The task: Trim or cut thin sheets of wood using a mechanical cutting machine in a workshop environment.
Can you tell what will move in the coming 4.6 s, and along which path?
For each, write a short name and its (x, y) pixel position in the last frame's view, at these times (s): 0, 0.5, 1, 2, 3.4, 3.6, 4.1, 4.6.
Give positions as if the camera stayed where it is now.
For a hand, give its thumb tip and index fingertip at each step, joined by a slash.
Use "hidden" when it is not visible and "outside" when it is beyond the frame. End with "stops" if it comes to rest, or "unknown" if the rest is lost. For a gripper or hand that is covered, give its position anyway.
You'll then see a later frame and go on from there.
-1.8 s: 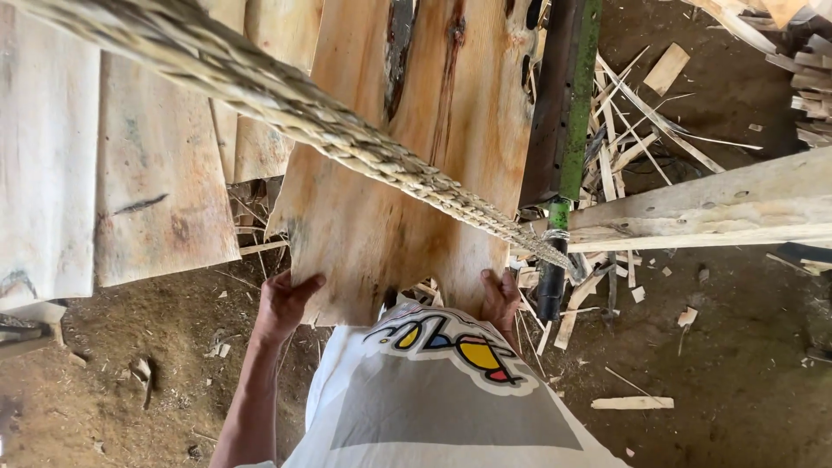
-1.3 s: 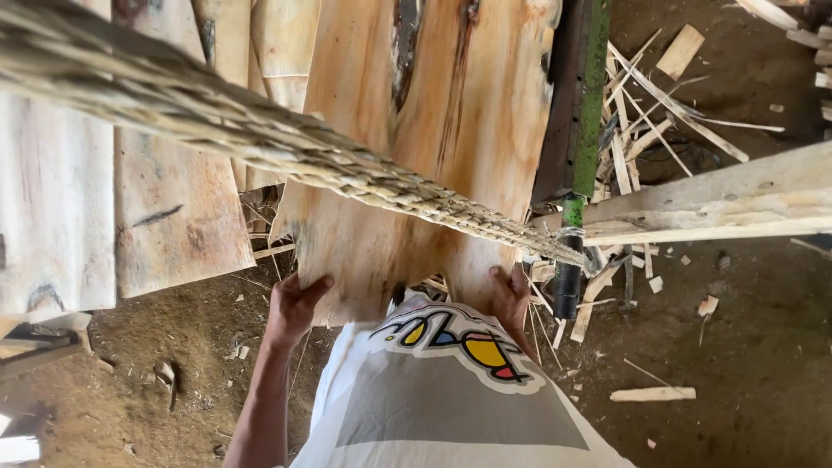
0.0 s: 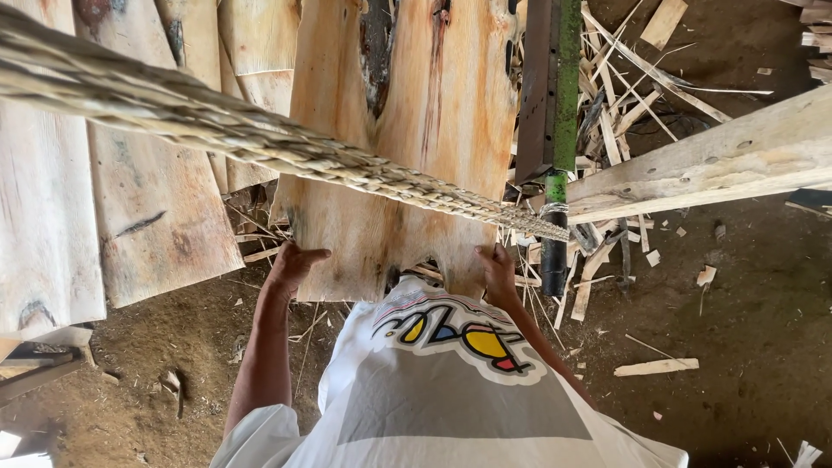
wood veneer sheet with dark knot holes: (400, 130) (397, 131) (404, 121) (419, 98) (389, 111) (402, 112) (401, 123) (396, 122)
green cutter blade lever with black handle: (562, 124) (562, 124) (578, 129) (566, 132) (558, 150) stops
left hand: (328, 255)/(314, 269) (328, 253)/(319, 260) (336, 230)/(315, 232) (347, 188)/(322, 172) (351, 198)/(334, 182) (371, 202)/(350, 181) (472, 159)/(467, 137) (465, 162)/(464, 141)
right hand: (477, 248)/(481, 255) (560, 237)/(533, 232) (545, 253)/(561, 216) (527, 262)/(541, 239) (510, 258)/(505, 253) (468, 264)/(471, 261) (443, 277)/(456, 262) (443, 279)/(455, 270)

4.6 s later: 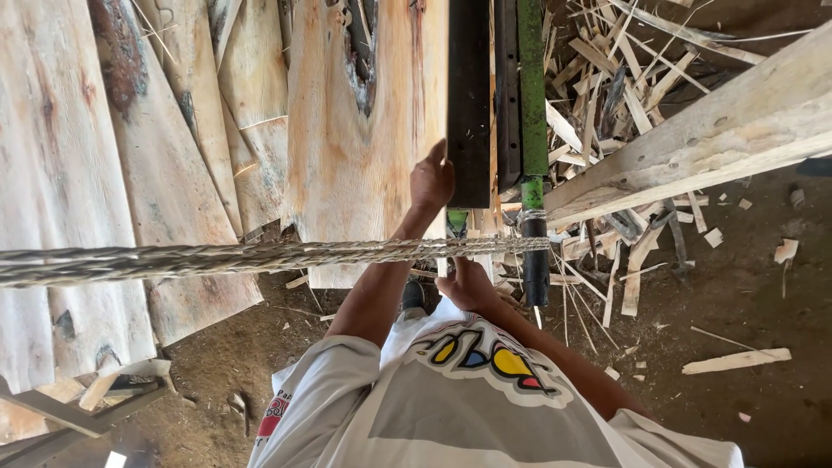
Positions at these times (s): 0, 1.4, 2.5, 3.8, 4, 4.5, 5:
wood veneer sheet with dark knot holes: (368, 130) (383, 124) (359, 119) (360, 117) (344, 112) (343, 118) (369, 142)
green cutter blade lever with black handle: (532, 130) (524, 108) (480, 113) (482, 105) (461, 90) (471, 87) (491, 136)
left hand: (445, 159)/(442, 137) (336, 245)/(337, 249) (303, 220)/(310, 219) (316, 228)/(304, 220) (322, 232)/(304, 220) (308, 231)/(292, 221) (321, 234)/(329, 233)
right hand: (439, 280)/(451, 269) (512, 250)/(523, 215) (475, 255)/(489, 210) (472, 240)/(491, 198) (460, 238)/(482, 193) (469, 238)/(488, 200) (470, 270)/(491, 246)

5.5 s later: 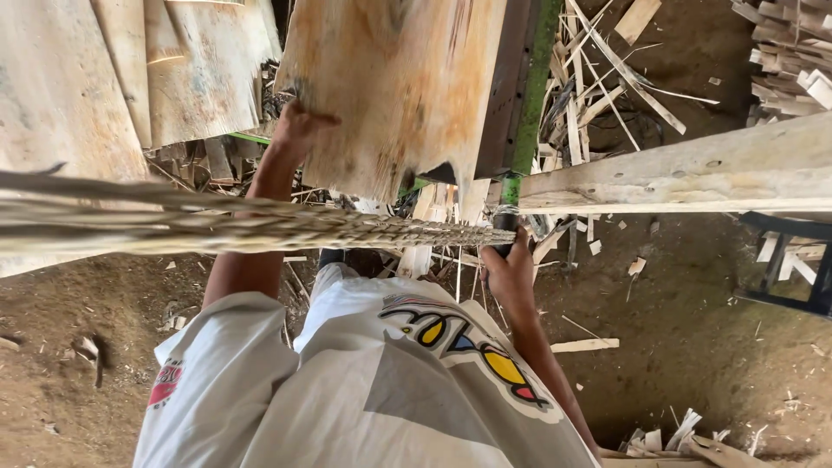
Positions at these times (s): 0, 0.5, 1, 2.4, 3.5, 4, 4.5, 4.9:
wood veneer sheet with dark knot holes: (390, 78) (402, 87) (387, 80) (383, 89) (404, 82) (413, 87) (405, 91) (401, 116)
green cutter blade lever with black handle: (525, 117) (530, 132) (527, 127) (497, 112) (518, 122) (499, 126) (512, 123) (501, 120)
left hand: (331, 119)/(332, 123) (353, 108)/(339, 95) (327, 128)/(329, 116) (333, 181)/(335, 181) (354, 165)/(344, 155) (364, 154)/(366, 160) (360, 165)/(361, 173) (349, 201)/(360, 209)
right hand: (484, 248)/(504, 223) (484, 247)/(509, 227) (485, 242)/(504, 219) (478, 253)/(497, 221) (480, 253)/(502, 223) (454, 258)/(474, 237) (478, 254)/(491, 227) (473, 257)/(489, 226)

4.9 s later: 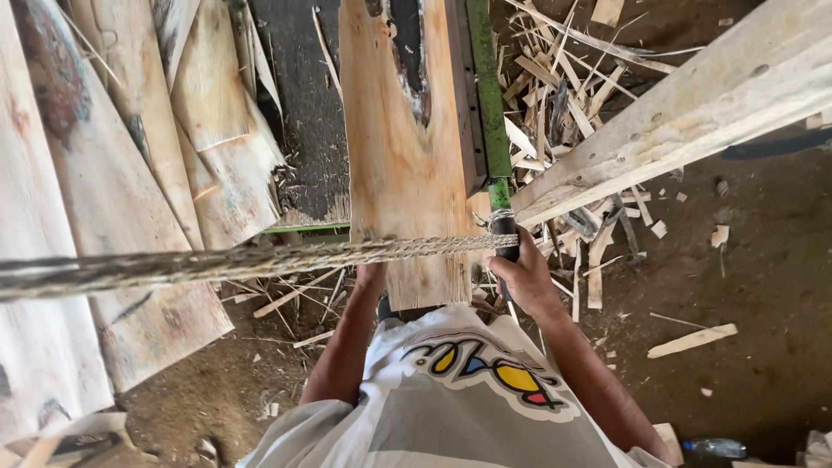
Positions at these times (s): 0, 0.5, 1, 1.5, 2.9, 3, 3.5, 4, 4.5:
wood veneer sheet with dark knot holes: (406, 143) (387, 123) (374, 105) (385, 108) (350, 139) (349, 141) (358, 140) stops
narrow wood veneer strip: hidden (496, 153) (496, 153) (496, 153) (496, 153) (496, 153) (496, 153) (492, 153) (486, 122)
left hand: (375, 232)/(389, 237) (377, 215)/(370, 212) (380, 187)/(355, 183) (382, 184)/(367, 177) (345, 212)/(323, 212) (344, 218)/(328, 217) (395, 211)/(355, 198) (445, 198)/(399, 178) (442, 196)/(397, 177)
right hand: (490, 262)/(503, 228) (477, 269)/(490, 240) (489, 270)/(502, 233) (492, 265)/(510, 234) (492, 247)/(488, 231) (482, 232)/(489, 221) (459, 190)/(472, 172) (480, 182)/(486, 176) (484, 202)/(510, 193)

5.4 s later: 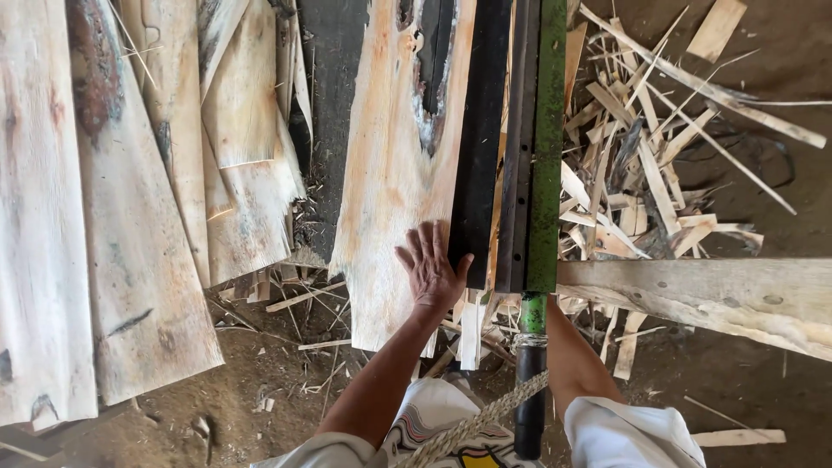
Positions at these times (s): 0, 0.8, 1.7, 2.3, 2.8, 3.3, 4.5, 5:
wood veneer sheet with dark knot holes: (400, 162) (390, 158) (323, 224) (396, 210) (402, 225) (388, 269) (443, 274) (424, 307)
green cutter blade lever with black handle: (543, 195) (543, 195) (543, 195) (543, 195) (553, 225) (538, 241) (562, 241) (549, 244)
narrow wood veneer strip: (569, 91) (609, 131) (264, 210) stops
left hand: (471, 254)/(433, 222) (461, 247)/(433, 211) (339, 291)/(339, 285) (484, 277)/(465, 243) (408, 275)/(372, 259) (403, 306)/(399, 309) (432, 340)/(425, 328) (431, 346)/(428, 335)
right hand: (506, 215)/(525, 210) (585, 250)/(600, 247) (357, 252)/(332, 230) (582, 383)/(585, 348) (521, 369)/(537, 334) (515, 379)/(533, 337) (520, 386)/(543, 334) (516, 386)/(537, 334)

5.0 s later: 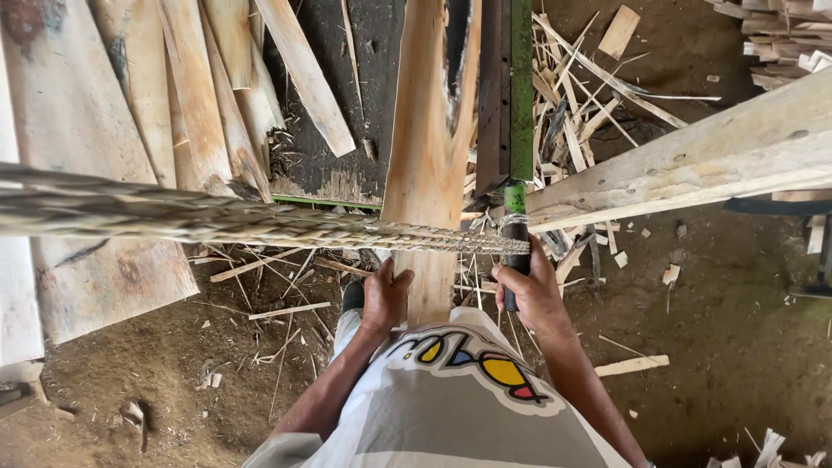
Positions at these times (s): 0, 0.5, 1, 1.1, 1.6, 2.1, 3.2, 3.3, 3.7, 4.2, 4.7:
wood veneer sheet with dark knot holes: (429, 156) (427, 153) (409, 136) (408, 137) (401, 122) (415, 105) (385, 58) (383, 59) (381, 61) (393, 72) (394, 78)
green cutter blade lever with black handle: (519, 130) (508, 123) (479, 114) (478, 114) (496, 117) (504, 122) (492, 121) (491, 122) (493, 124) (489, 138) (513, 121)
left hand: (410, 271)/(405, 266) (401, 276)/(392, 279) (386, 269)/(383, 263) (388, 268)/(384, 264) (394, 241)/(387, 238) (405, 226)/(399, 216) (378, 150)/(374, 151) (380, 149)/(375, 149) (380, 152)/(367, 160) (382, 149)/(371, 152) (384, 170)/(345, 151)
right hand: (497, 270)/(509, 230) (477, 270)/(491, 231) (448, 267)/(465, 218) (447, 269)/(463, 219) (462, 271)/(476, 222) (469, 273)/(486, 228) (468, 264)/(486, 226) (467, 266)/(485, 227) (467, 266)/(486, 228) (465, 261)/(486, 238) (479, 258)/(497, 223)

